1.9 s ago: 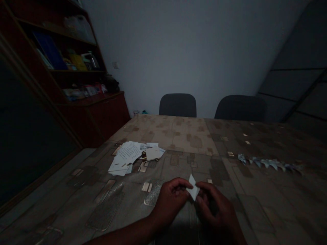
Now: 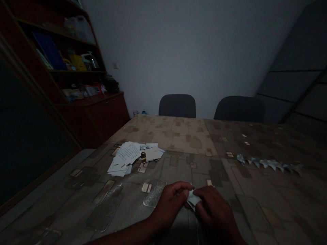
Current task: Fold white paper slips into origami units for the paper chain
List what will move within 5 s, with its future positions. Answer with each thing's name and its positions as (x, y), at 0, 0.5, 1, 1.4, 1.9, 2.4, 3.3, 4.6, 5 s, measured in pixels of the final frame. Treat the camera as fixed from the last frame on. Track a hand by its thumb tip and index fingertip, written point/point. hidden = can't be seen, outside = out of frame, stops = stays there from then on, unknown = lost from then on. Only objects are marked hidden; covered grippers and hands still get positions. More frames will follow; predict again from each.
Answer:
left hand: (191, 191)/(194, 191) (189, 194)/(193, 193) (191, 194)/(192, 189) (191, 196)/(191, 185) (191, 196)/(191, 186) (192, 196)/(191, 192) (199, 204)/(195, 194) (194, 205)/(195, 197) (197, 194)/(190, 195)
right hand: (200, 200)/(194, 199) (199, 200)/(193, 199) (197, 200)/(190, 198) (197, 200)/(191, 195) (195, 200)/(191, 193) (200, 204)/(195, 198) (204, 203)/(197, 200) (199, 203)/(195, 204) (202, 195)/(199, 195)

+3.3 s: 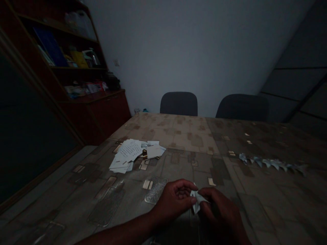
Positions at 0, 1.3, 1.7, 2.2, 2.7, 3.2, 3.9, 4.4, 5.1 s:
left hand: (200, 202)/(197, 192) (196, 203)/(196, 195) (198, 192)/(192, 193) (199, 192)/(191, 194) (199, 196)/(192, 196) (197, 199)/(193, 198) (197, 198)/(195, 200) (195, 191)/(191, 195) (197, 193)/(191, 196)
right hand: (205, 201)/(199, 198) (201, 201)/(196, 202) (203, 193)/(200, 193) (200, 195)/(200, 194) (198, 200)/(199, 196) (199, 198)/(203, 205) (200, 198)/(205, 206) (200, 194)/(199, 199) (199, 194)/(198, 199)

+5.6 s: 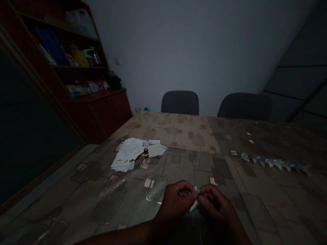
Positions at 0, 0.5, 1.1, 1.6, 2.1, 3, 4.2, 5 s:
left hand: (198, 194)/(194, 198) (197, 196)/(195, 201) (195, 192)/(191, 197) (196, 197)/(194, 201) (197, 201)/(196, 201) (194, 201)/(196, 199) (196, 197)/(197, 198) (197, 195)/(203, 202)

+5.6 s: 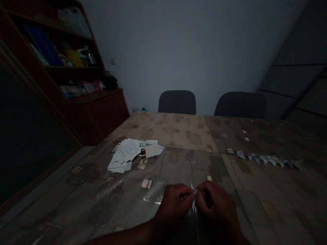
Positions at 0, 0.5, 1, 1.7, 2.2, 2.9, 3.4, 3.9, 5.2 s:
folded white paper slip: (194, 198) (193, 199) (194, 200) (193, 197) (192, 194) (192, 192) (194, 192) stops
left hand: (194, 195)/(197, 201) (193, 192)/(194, 200) (193, 197)/(196, 204) (195, 200)/(193, 196) (194, 202)/(193, 193) (193, 202)/(194, 183) (191, 197)/(192, 197) (192, 192)/(189, 193) (195, 194)/(192, 197)
right hand: (200, 193)/(200, 197) (199, 192)/(196, 193) (198, 193)/(198, 197) (199, 194)/(199, 195) (197, 196)/(199, 197) (197, 197)/(195, 200) (198, 195)/(197, 198) (197, 193)/(201, 192) (197, 191)/(197, 187)

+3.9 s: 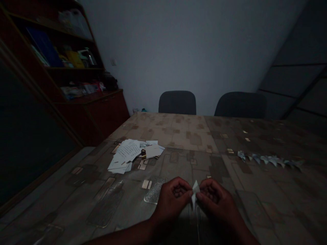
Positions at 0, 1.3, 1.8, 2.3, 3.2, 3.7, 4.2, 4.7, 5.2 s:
folded white paper slip: (195, 193) (195, 191) (191, 192) (192, 187) (193, 200) (195, 200) (195, 202) (195, 198) (195, 201)
left hand: (192, 193)/(190, 194) (195, 194)/(192, 197) (191, 193)/(190, 196) (194, 191)/(186, 195) (188, 199)/(188, 201) (196, 232)/(195, 215) (197, 232)/(196, 215) (197, 234)/(199, 213) (196, 233)/(201, 216)
right hand: (198, 194)/(201, 193) (197, 192)/(198, 188) (196, 196)/(201, 201) (196, 194)/(203, 202) (197, 196)/(198, 195) (195, 194)/(198, 197) (194, 189)/(197, 193) (197, 190)/(199, 190) (192, 187)/(195, 187)

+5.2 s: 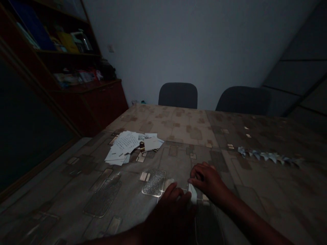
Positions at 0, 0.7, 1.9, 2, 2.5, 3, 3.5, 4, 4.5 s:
left hand: (193, 224)/(198, 209) (193, 220)/(196, 209) (177, 199)/(182, 199) (177, 199)/(182, 199) (181, 196)/(185, 195) (185, 208)/(185, 205) (183, 205)/(185, 205) (183, 206)/(188, 202) (178, 203)/(184, 201)
right hand: (191, 180)/(194, 181) (191, 179)/(191, 180) (190, 189)/(193, 191) (190, 189)/(193, 191) (199, 194)/(198, 196) (198, 195)/(198, 199) (191, 189)/(191, 189) (192, 181)/(193, 185) (194, 194)/(193, 192)

